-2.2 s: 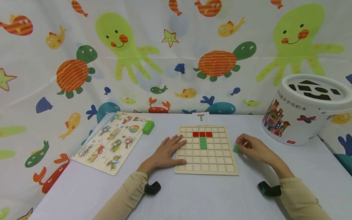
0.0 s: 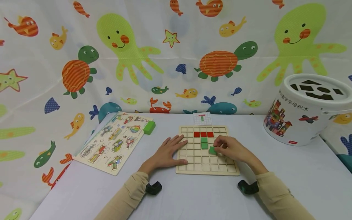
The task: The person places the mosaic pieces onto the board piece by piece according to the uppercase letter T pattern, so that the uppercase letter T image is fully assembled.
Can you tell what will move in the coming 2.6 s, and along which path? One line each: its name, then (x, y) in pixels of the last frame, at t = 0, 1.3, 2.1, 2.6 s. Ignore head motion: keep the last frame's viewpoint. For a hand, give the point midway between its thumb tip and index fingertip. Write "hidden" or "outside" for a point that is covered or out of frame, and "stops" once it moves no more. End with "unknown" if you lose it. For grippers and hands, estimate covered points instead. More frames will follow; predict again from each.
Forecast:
green square mosaic tile: (213, 150) (206, 152) stops
right hand: (212, 149) (204, 151) stops

